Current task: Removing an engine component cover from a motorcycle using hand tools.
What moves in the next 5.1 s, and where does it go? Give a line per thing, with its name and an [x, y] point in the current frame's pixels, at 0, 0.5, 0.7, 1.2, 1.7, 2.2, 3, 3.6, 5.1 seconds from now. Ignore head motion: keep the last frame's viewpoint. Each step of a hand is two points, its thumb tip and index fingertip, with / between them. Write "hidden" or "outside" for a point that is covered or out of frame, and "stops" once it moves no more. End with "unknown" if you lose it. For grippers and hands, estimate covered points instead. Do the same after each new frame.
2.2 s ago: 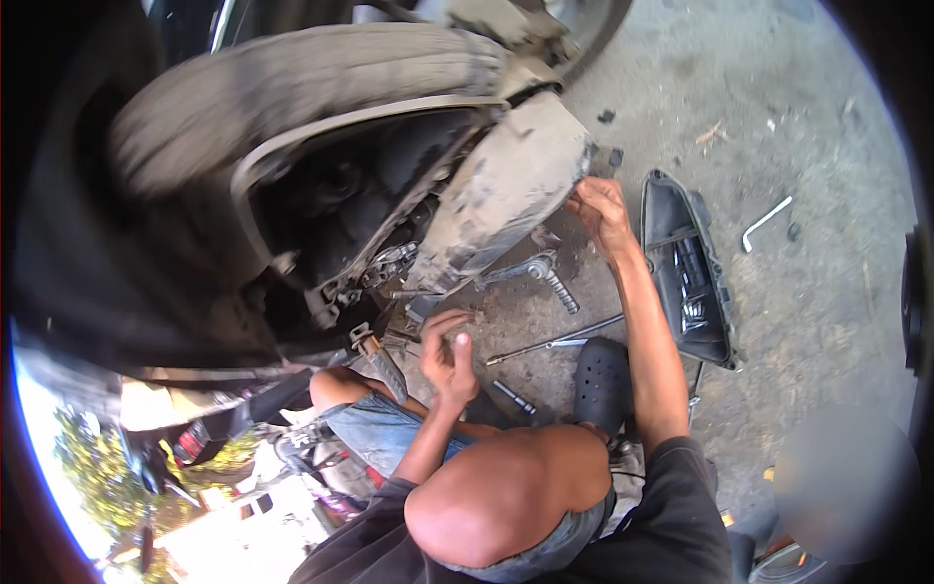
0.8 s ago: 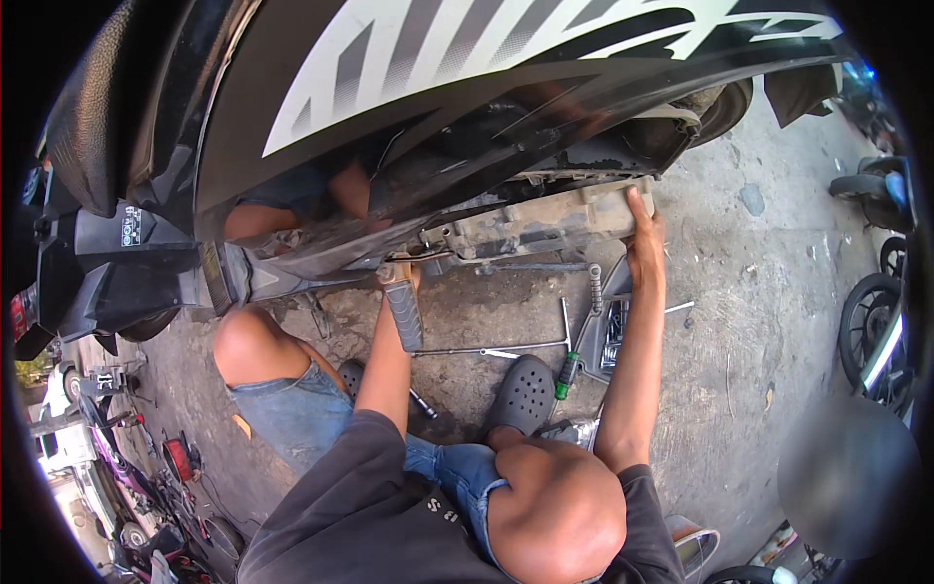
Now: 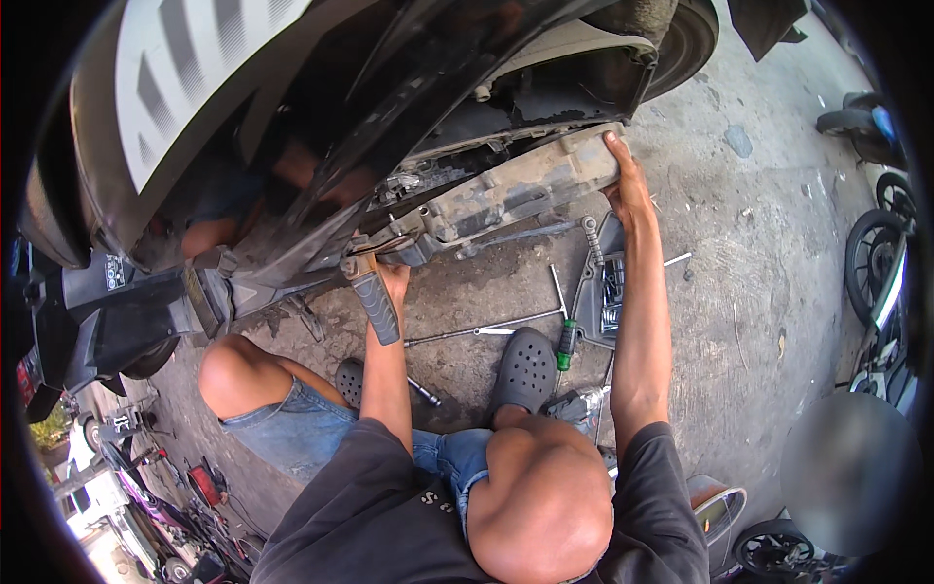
left hand: [355, 234]/[367, 221] [354, 237]/[366, 220] [351, 245]/[373, 219] [367, 241]/[391, 211] [348, 243]/[377, 209] [352, 246]/[377, 217] [362, 233]/[381, 203] [340, 243]/[367, 221] [332, 244]/[362, 213]
right hand: [609, 136]/[596, 141] [605, 139]/[599, 141] [607, 144]/[601, 143] [605, 142]/[597, 145] [619, 134]/[593, 136] [624, 134]/[596, 135] [434, 329]/[453, 308] [372, 333]/[392, 342] [617, 153]/[596, 148]

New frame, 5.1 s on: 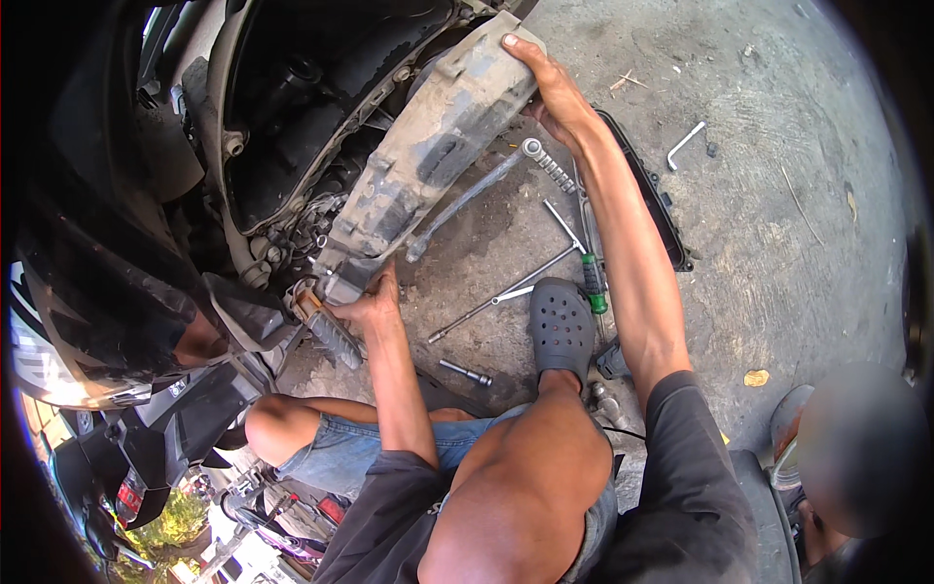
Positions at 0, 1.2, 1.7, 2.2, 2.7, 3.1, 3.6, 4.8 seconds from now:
dusty grey metal transmission cover with kick-start lever: [423, 153] [443, 140] [441, 145] [454, 151] [456, 145] [455, 146] [447, 152] [445, 154]
left hand: [312, 284]/[332, 240] [318, 274]/[340, 235] [323, 265]/[345, 232] [340, 276]/[353, 253] [324, 278]/[345, 236] [335, 283]/[356, 243] [324, 273]/[346, 238] [343, 276]/[363, 238]
right hand: [511, 51]/[517, 55] [547, 78]/[516, 77] [525, 125]/[522, 124] [527, 145]/[532, 129] [525, 129]/[533, 119] [536, 145]/[542, 127] [574, 57]/[544, 73] [520, 31]/[506, 45]

